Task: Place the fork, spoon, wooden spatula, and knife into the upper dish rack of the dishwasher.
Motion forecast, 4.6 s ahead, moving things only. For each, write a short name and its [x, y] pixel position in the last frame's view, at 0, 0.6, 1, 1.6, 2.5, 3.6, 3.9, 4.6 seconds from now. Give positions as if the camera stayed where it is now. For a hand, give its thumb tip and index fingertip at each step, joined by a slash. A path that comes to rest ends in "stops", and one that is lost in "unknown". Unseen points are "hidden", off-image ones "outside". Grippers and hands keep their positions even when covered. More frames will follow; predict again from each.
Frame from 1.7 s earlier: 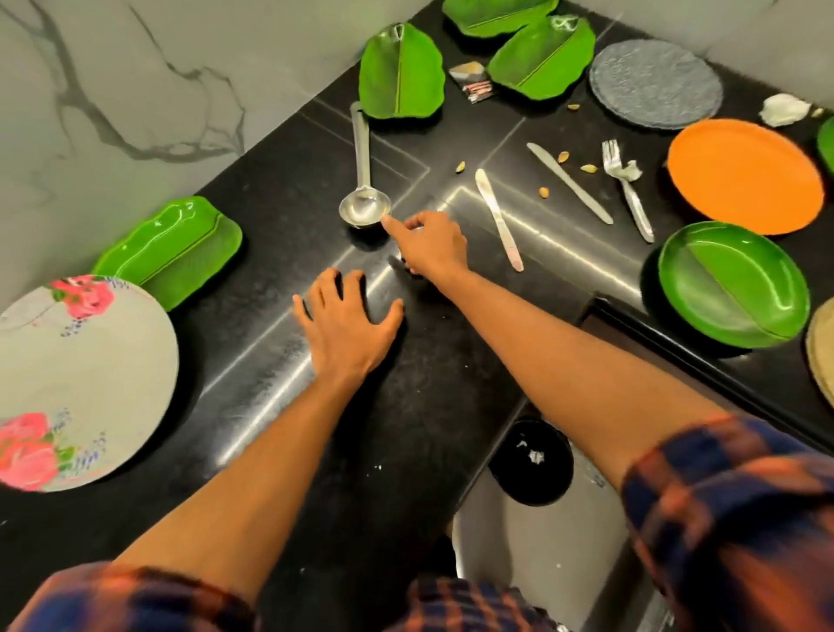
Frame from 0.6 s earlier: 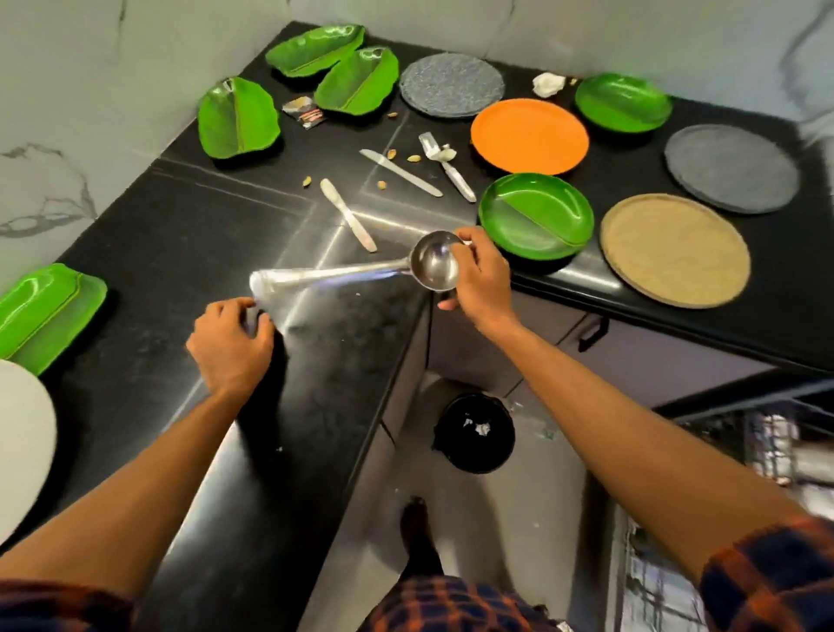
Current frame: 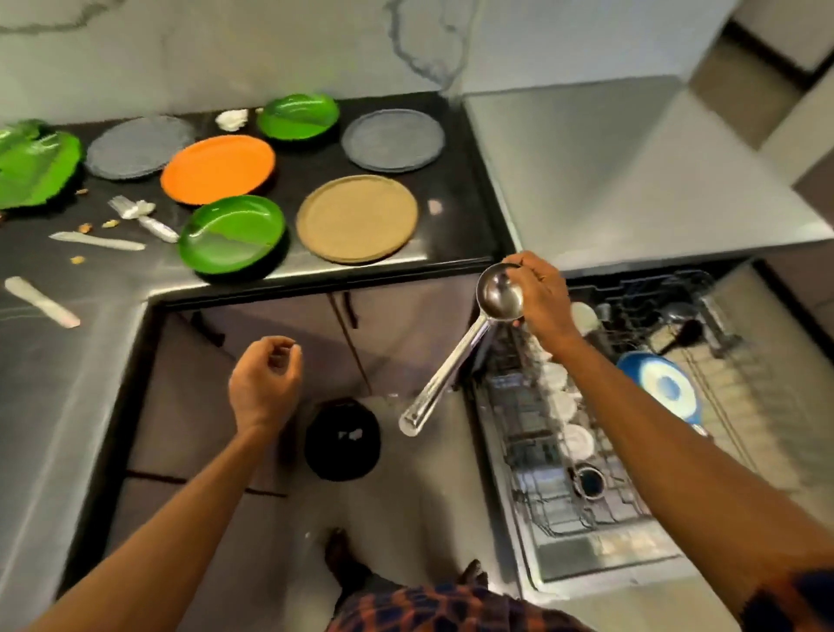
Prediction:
steel ladle: [463, 345] [713, 339] [789, 330] [787, 343] [708, 362] [714, 371] stops
left hand: [295, 350]/[292, 350] [619, 304]/[625, 289] [709, 277]/[726, 258] [741, 270]/[773, 231] [743, 265]/[773, 231] [741, 264]/[773, 231] [749, 261]/[772, 232] [510, 310]/[513, 306]
right hand: [512, 271]/[499, 270] [773, 335]/[762, 311] [831, 339]/[828, 320] [823, 347]/[826, 328] [726, 364]/[730, 368] [745, 368]/[747, 374] [747, 383]/[747, 391] [643, 333]/[636, 342]

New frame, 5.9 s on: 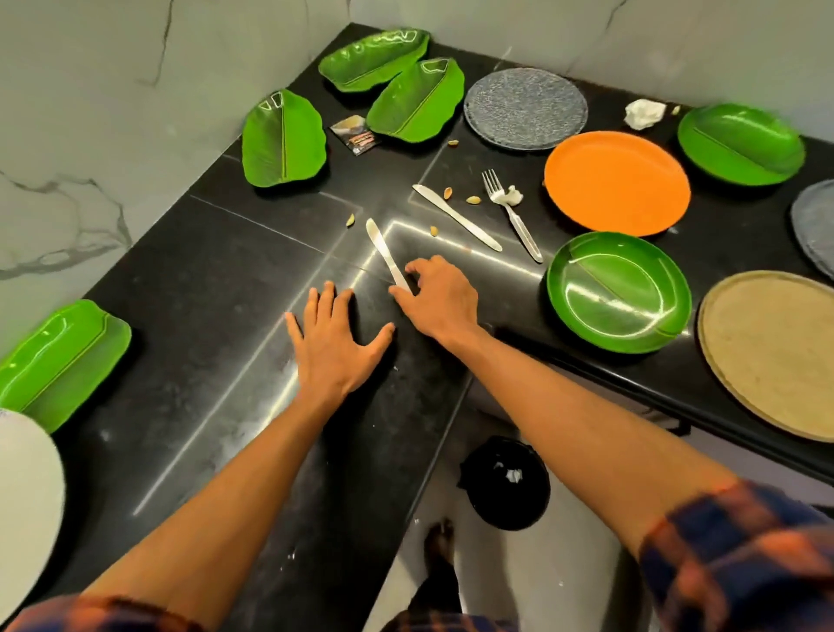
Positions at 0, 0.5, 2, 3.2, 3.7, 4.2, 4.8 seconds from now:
steel table knife: [388, 257] [384, 267] [619, 459] outside outside outside outside
left hand: [389, 326]/[352, 296] [389, 316]/[351, 289] [402, 346]/[388, 335] outside outside outside outside
right hand: [392, 286]/[406, 272] [413, 284]/[409, 283] [643, 498]/[632, 473] outside outside outside outside

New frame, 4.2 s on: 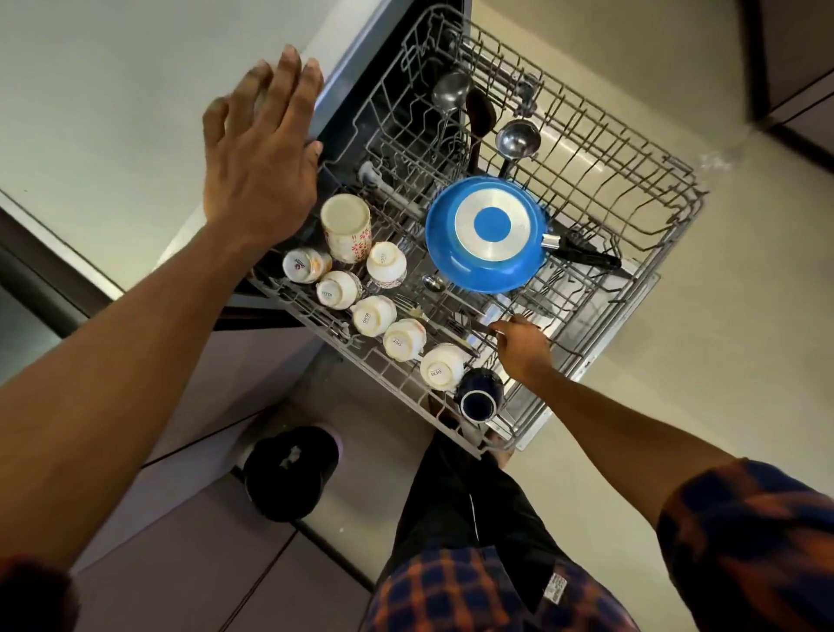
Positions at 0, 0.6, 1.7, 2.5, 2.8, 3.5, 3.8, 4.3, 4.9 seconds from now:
left hand: [315, 147]/[303, 61] [314, 145]/[303, 64] [233, 408]/[232, 388] outside outside outside outside outside outside
right hand: [503, 337]/[490, 326] [491, 335]/[488, 325] [445, 366]/[440, 380] outside outside outside outside outside outside

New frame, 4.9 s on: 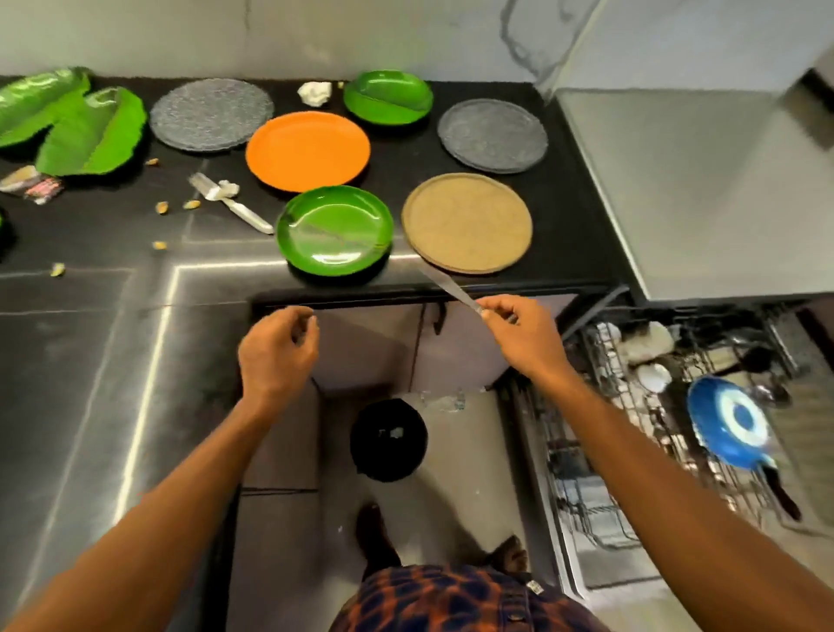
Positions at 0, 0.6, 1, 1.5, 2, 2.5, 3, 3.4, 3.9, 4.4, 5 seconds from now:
steel table knife: [459, 292] [779, 433] [798, 440] [773, 377] [730, 353] [722, 354] [724, 355] [730, 360] [722, 358] hidden hidden
left hand: [310, 322]/[311, 319] [672, 394]/[669, 395] [751, 351]/[766, 343] outside outside outside outside outside outside outside outside/[817, 288]
right hand: [485, 310]/[474, 308] [801, 461]/[787, 451] [808, 464]/[797, 456] [781, 394]/[772, 394] [739, 364]/[730, 363] [733, 370]/[724, 368] [741, 378]/[736, 377] [740, 376]/[736, 379] [729, 374]/[724, 373] [743, 372]/[732, 365] [774, 400]/[764, 396]

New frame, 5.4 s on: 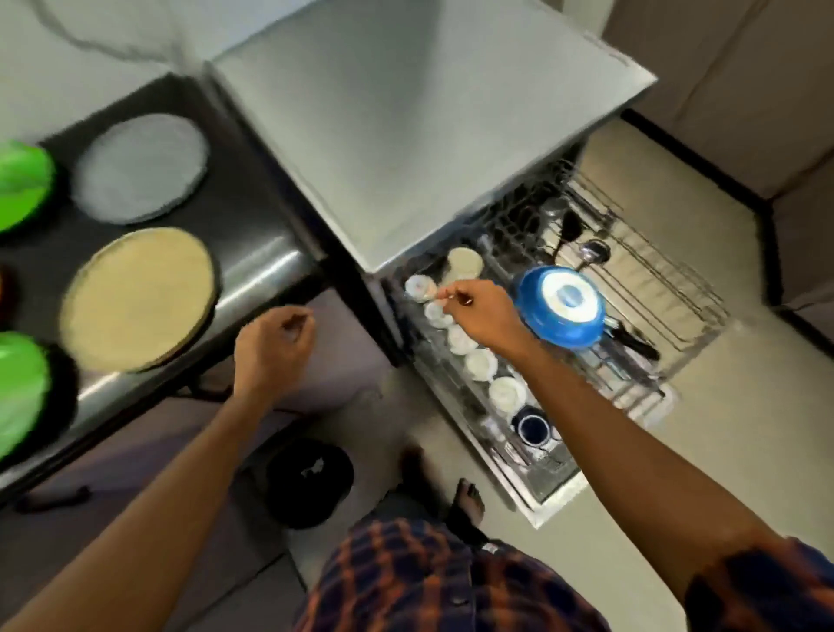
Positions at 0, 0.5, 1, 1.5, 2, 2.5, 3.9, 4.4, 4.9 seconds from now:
steel fork: hidden outside outside outside outside [35, 401] [565, 368] [567, 376] [605, 360]
left hand: [312, 322]/[312, 319] outside outside outside outside [33, 509]/[36, 502] [503, 182]/[503, 142] stops
right hand: [445, 303]/[439, 303] [86, 400]/[80, 401] outside outside outside [86, 410]/[71, 410] [579, 381]/[576, 382] [575, 382]/[569, 381] [619, 365]/[616, 363]

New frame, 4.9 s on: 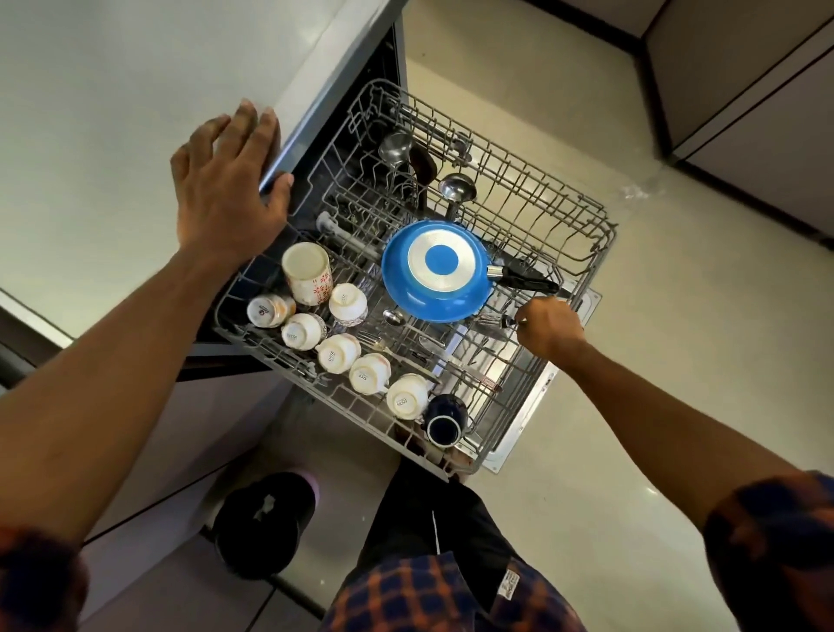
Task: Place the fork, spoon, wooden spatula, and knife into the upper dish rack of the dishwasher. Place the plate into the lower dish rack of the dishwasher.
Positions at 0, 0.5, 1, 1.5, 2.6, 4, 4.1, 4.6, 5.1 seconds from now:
steel fork: [508, 323] [484, 315] [477, 318] [495, 321] stops
left hand: [286, 179]/[264, 113] [286, 179]/[262, 112] [285, 178]/[263, 111] [286, 181]/[263, 113] [286, 179]/[263, 115] [578, 409]/[526, 379] [580, 407]/[525, 380] [563, 424]/[523, 384] [544, 414]/[506, 371]
right hand: [523, 326]/[521, 323] [479, 320]/[482, 311] [485, 323]/[488, 329] [507, 335]/[508, 326] [517, 347]/[515, 346] [593, 375]/[545, 346] [593, 376]/[546, 346] [585, 371]/[537, 343] [563, 359]/[519, 330]

